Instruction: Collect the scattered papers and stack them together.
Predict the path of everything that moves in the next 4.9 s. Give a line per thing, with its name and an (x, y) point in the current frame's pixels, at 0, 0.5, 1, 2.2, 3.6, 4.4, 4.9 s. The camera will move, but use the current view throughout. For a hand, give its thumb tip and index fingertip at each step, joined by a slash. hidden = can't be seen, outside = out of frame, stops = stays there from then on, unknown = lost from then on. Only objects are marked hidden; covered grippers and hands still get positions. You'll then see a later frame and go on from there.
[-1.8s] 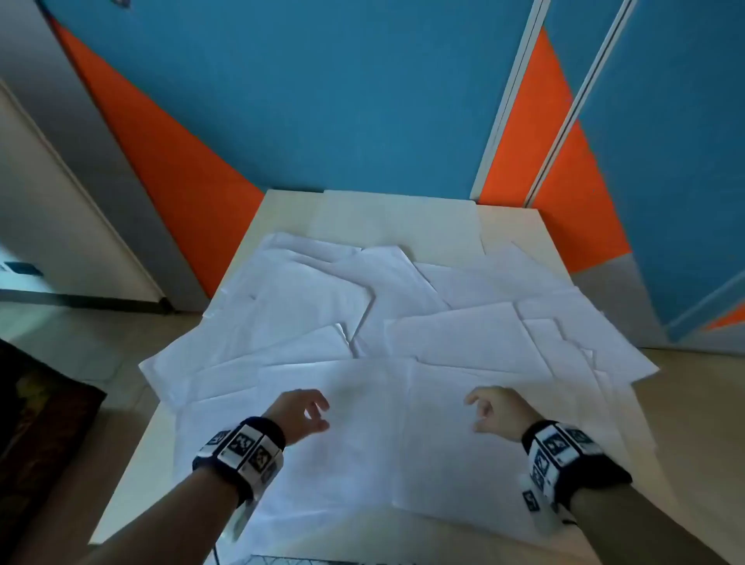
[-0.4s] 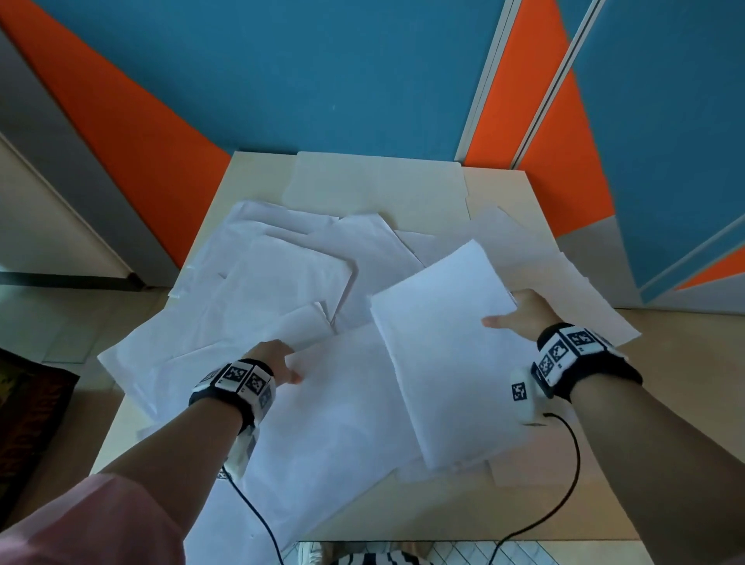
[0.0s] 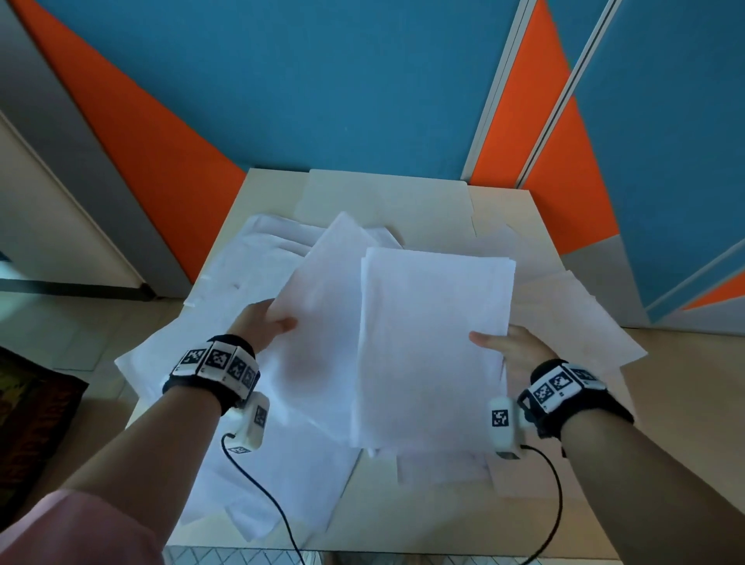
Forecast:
stack of white papers: (433, 350) (376, 335) (337, 339) (342, 344) (350, 349) (273, 262) (398, 327)
white paper sheets: (317, 326) (290, 266) (346, 213) hidden hidden hidden hidden
white paper sheets: hidden (492, 343) (492, 343) (475, 353) (483, 380) (504, 324) (437, 354)
left hand: (294, 320)/(289, 309) (262, 298)/(264, 290) (247, 267)/(294, 292) (310, 340)/(288, 346) (317, 348)/(306, 355) (251, 272)/(234, 281) (347, 324)/(342, 322)
right hand: (466, 337)/(464, 332) (410, 333)/(410, 335) (390, 309)/(386, 299) (526, 371)/(534, 367) (527, 382)/(548, 374) (561, 296)/(561, 272) (477, 293)/(478, 286)

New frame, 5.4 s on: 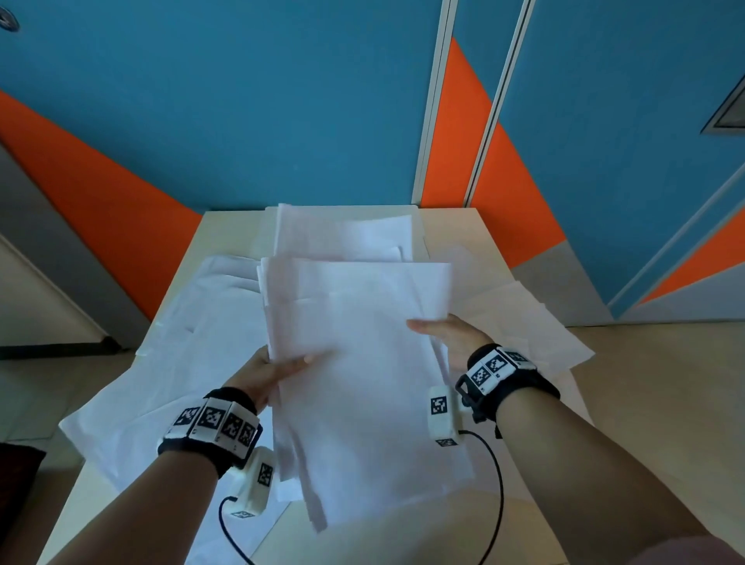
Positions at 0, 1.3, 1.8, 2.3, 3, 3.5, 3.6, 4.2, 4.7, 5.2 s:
stack of white papers: (363, 373) (318, 381) (310, 372) (382, 375) (332, 356) (314, 337) (313, 334) (302, 338) (293, 327) (382, 333)
white paper sheets: hidden (452, 389) (468, 335) (393, 380) hidden hidden hidden hidden hidden hidden
white paper sheets: hidden hidden hidden hidden (473, 417) (464, 388) (464, 371) (477, 388) (456, 328) (405, 304)
left hand: (315, 361)/(320, 352) (273, 368)/(257, 375) (269, 362)/(258, 368) (324, 314)/(338, 348) (297, 361)/(280, 369) (277, 340)/(259, 347) (276, 336)/(259, 344) (268, 342)/(252, 349) (266, 335)/(255, 343) (328, 335)/(316, 339)
right hand: (396, 322)/(404, 321) (488, 388)/(509, 379) (505, 304)/(500, 296) (424, 342)/(420, 334) (443, 339)/(446, 323) (461, 350)/(464, 337) (465, 330)/(463, 318) (475, 344)/(474, 337) (484, 294)/(485, 286) (448, 282)/(452, 282)

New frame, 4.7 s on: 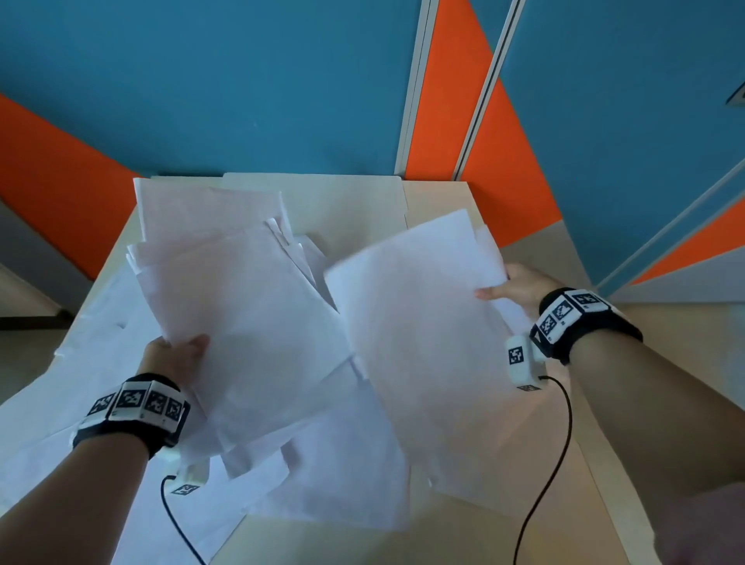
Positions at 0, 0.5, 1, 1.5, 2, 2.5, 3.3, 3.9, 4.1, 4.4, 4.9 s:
stack of white papers: (242, 326) (344, 339) (354, 344) (308, 335) (302, 328) (290, 324) (320, 333) (343, 351) (336, 354) (329, 354) (317, 342)
white paper sheets: (431, 338) (370, 309) (358, 339) hidden hidden hidden hidden hidden hidden hidden hidden
white paper sheets: hidden hidden (493, 328) (493, 328) (454, 322) (431, 314) (500, 360) (522, 462) (527, 482) (548, 493) (497, 400)
left hand: (206, 339)/(195, 346) (278, 342)/(267, 343) (329, 340)/(316, 336) (259, 342)/(244, 342) (252, 336)/(241, 337) (243, 331)/(235, 334) (273, 340)/(261, 338) (298, 357)/(281, 353) (289, 361)/(274, 358) (279, 360)/(266, 357) (298, 351)/(285, 348)
right hand: (466, 296)/(469, 285) (423, 284)/(431, 278) (406, 317)/(406, 302) (465, 369)/(461, 340) (452, 315)/(436, 286) (439, 327)/(431, 289) (491, 318)/(509, 306) (516, 405)/(542, 412) (531, 407)/(545, 401) (507, 370)/(496, 357) (488, 293)/(492, 256)

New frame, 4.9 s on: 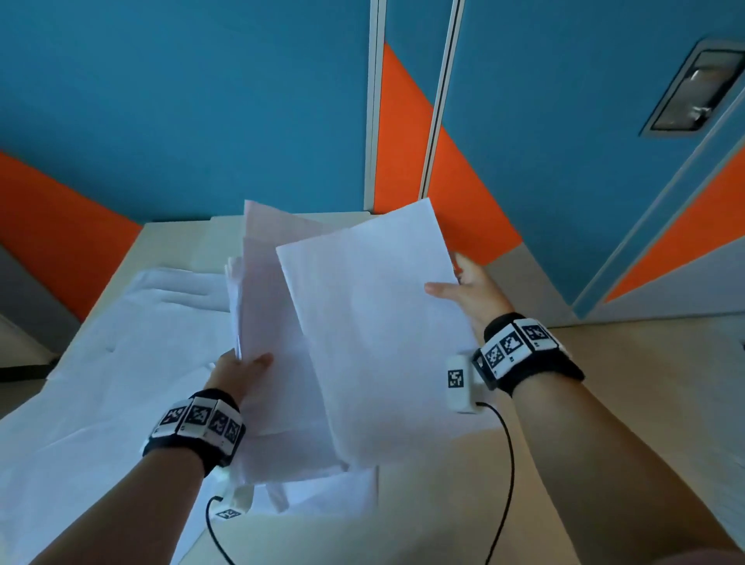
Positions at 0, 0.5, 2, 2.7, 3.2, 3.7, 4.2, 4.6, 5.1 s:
stack of white papers: (285, 350) (334, 378) (334, 326) (341, 335) (330, 329) (295, 326) (303, 329) (291, 305) (307, 328)
white paper sheets: (378, 332) (313, 404) hidden hidden hidden hidden hidden hidden hidden
white paper sheets: (128, 448) (128, 448) (132, 413) (130, 363) (83, 329) (132, 324) (113, 313) (116, 303) (157, 329)
left hand: (267, 356)/(257, 356) (303, 352)/(297, 356) (102, 389)/(82, 386) (92, 354)/(82, 353) (35, 308)/(37, 318) (105, 344)/(97, 353) (141, 340)/(133, 350) (146, 342)/(145, 346) (133, 355)/(142, 366)
right hand: (422, 289)/(426, 260) (377, 337)/(378, 329) (348, 334)/(371, 335) (363, 346)/(381, 345) (351, 341)/(359, 340) (296, 328)/(338, 339) (300, 315)/(316, 333) (281, 293)/(322, 311) (330, 328)/(337, 304)

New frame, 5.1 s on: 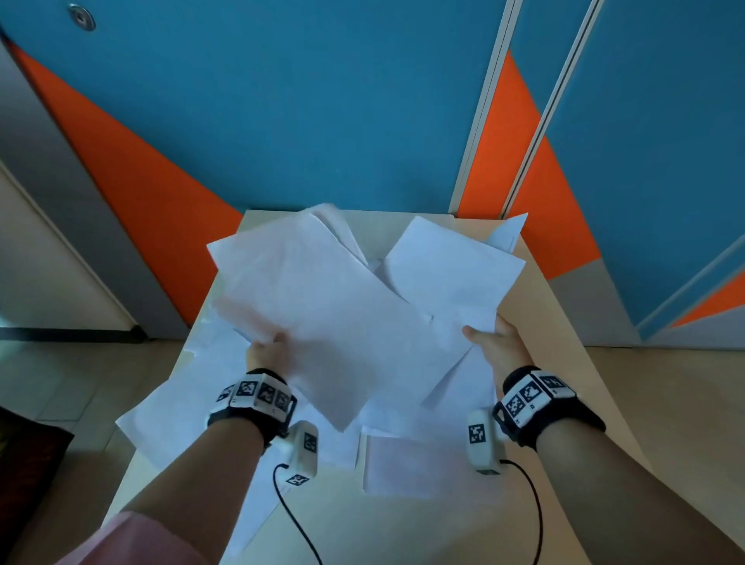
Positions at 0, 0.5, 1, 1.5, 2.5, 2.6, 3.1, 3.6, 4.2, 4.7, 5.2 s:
stack of white papers: (436, 326) (437, 312) (408, 322) (428, 315) (431, 308) (442, 309) (454, 341) (518, 348) (529, 323) (569, 312) (569, 331)
white paper sheets: (320, 315) (327, 290) (405, 339) hidden hidden hidden hidden hidden hidden hidden hidden
white paper sheet: (186, 419) (186, 419) (186, 419) (186, 419) (252, 411) (263, 400) (445, 374) hidden hidden hidden hidden
white paper sheets: hidden hidden hidden hidden hidden hidden hidden (383, 312) (393, 334) (440, 388) (445, 382)
left hand: (278, 335)/(277, 345) (301, 292)/(280, 313) (366, 337)/(370, 325) (363, 315)/(347, 312) (198, 409)/(194, 414) (212, 395)/(206, 396) (381, 334)/(370, 334) (423, 330)/(417, 338) (361, 327)/(357, 334) (416, 393)/(383, 368) (427, 392)/(391, 369)
right hand: (463, 328)/(465, 306) (468, 309)/(465, 281) (450, 322)/(439, 300) (445, 310)/(460, 306) (449, 301)/(461, 296) (465, 305)/(473, 300) (484, 316)/(484, 316) (547, 352)/(545, 340) (547, 325)/(559, 325) (600, 322)/(600, 316) (600, 343)/(601, 336)

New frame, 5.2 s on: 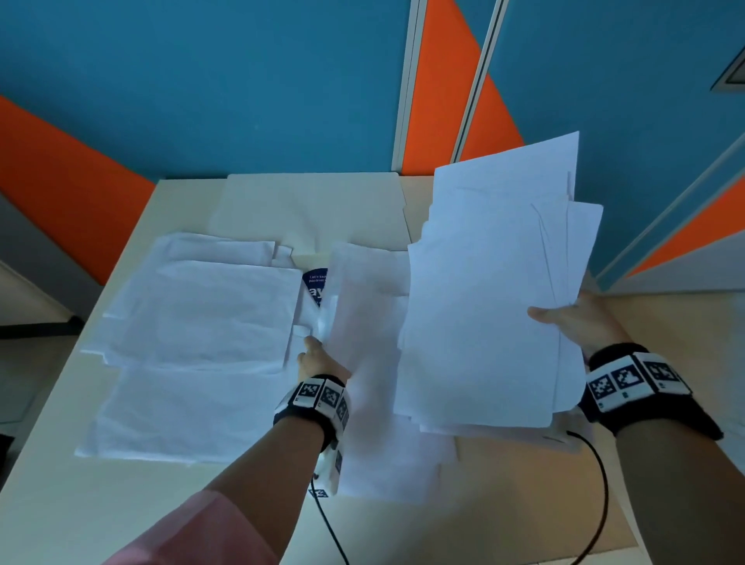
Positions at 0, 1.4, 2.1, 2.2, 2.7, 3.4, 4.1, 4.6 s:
stack of white papers: (495, 297) (488, 322) (416, 317) (414, 324) (385, 298) (347, 276) (351, 279) (341, 281)
white paper sheets: (370, 361) (343, 242) (405, 340) (405, 341) hidden hidden hidden hidden
white paper sheets: (204, 315) (204, 315) (204, 315) (204, 315) (204, 315) (206, 314) (215, 280) (210, 283)
left hand: (352, 372)/(315, 350) (299, 253)/(299, 251) (360, 307)/(358, 302) (362, 307)/(354, 305) (252, 315)/(243, 315) (180, 348)/(109, 353) (123, 268)/(140, 265) (172, 277)/(168, 294)
right hand: (525, 309)/(528, 300) (524, 329)/(532, 322) (470, 287)/(459, 298) (476, 261)/(466, 284) (418, 283)/(428, 276) (366, 261)/(383, 260) (376, 264)/(380, 263) (367, 268)/(372, 267)

